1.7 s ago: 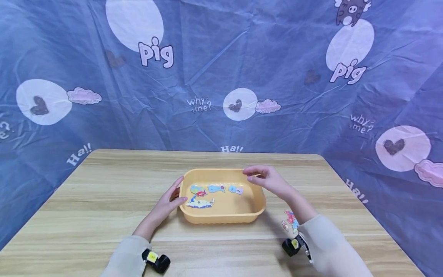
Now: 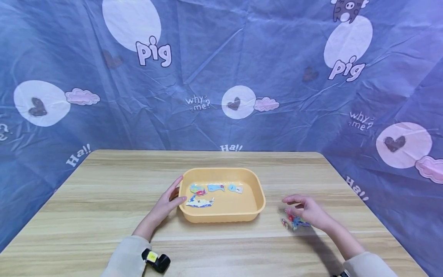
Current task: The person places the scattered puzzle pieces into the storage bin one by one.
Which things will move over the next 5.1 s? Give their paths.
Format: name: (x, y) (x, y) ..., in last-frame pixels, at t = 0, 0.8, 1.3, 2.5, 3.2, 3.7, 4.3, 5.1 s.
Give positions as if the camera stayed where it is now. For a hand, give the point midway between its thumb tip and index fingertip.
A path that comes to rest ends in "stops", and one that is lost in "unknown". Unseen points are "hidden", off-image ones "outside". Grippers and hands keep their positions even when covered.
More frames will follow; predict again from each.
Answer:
small pale pink puzzle piece: (284, 223) (284, 223) (285, 222) (284, 223) (284, 223) (284, 220) (287, 213) (288, 203)
right hand: (290, 208) (290, 222) (289, 227) (289, 227) (289, 227) (289, 225) (292, 219) (293, 205)

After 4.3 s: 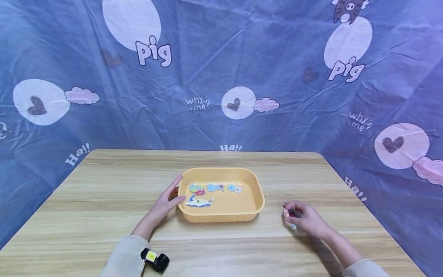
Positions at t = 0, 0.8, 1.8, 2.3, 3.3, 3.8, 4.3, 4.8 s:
small pale pink puzzle piece: (286, 213) (287, 203) (274, 176) (259, 172) (233, 173) (222, 181) (217, 187) (217, 193)
right hand: (291, 219) (292, 206) (278, 180) (263, 174) (237, 176) (225, 184) (221, 191) (220, 197)

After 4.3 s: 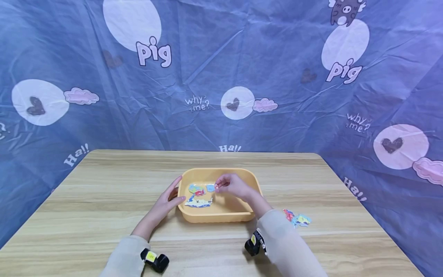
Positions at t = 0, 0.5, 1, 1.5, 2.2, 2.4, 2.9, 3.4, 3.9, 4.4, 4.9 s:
small pale pink puzzle piece: (217, 187) (217, 193) (215, 194) (215, 194) (215, 195) (215, 195) stops
right hand: (220, 191) (219, 197) (219, 198) (219, 198) (219, 198) (219, 199) (220, 199) (219, 195) (225, 186) (237, 181) (257, 177)

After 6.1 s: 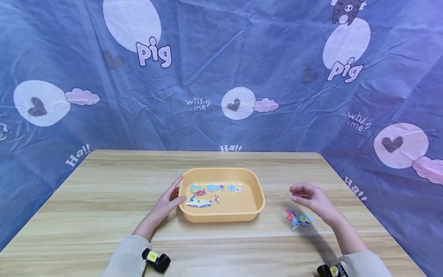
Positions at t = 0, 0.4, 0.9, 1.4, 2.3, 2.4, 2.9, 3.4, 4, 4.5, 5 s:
right hand: (297, 196) (299, 203) (299, 208) (299, 212) (295, 219) stops

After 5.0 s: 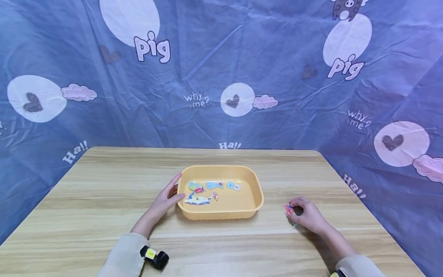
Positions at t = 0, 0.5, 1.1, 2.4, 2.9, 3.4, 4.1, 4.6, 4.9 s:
red and pink puzzle piece: (289, 209) (289, 206) (289, 197) (274, 177) (258, 174) (244, 172) (236, 174) (231, 176) (229, 177)
right hand: (294, 214) (294, 210) (294, 201) (279, 180) (264, 176) (248, 176) (240, 179) (234, 180) (233, 180)

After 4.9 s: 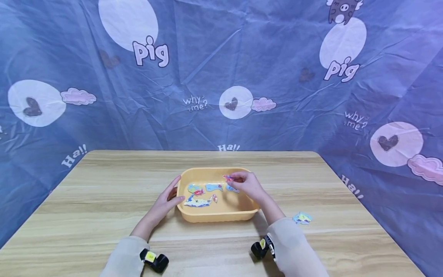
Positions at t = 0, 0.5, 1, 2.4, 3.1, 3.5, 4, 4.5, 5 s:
red and pink puzzle piece: (228, 179) (227, 183) (228, 186) (227, 195) stops
right hand: (232, 182) (232, 185) (232, 188) (232, 198) (233, 190) (235, 184) (242, 179) (258, 181) (278, 186)

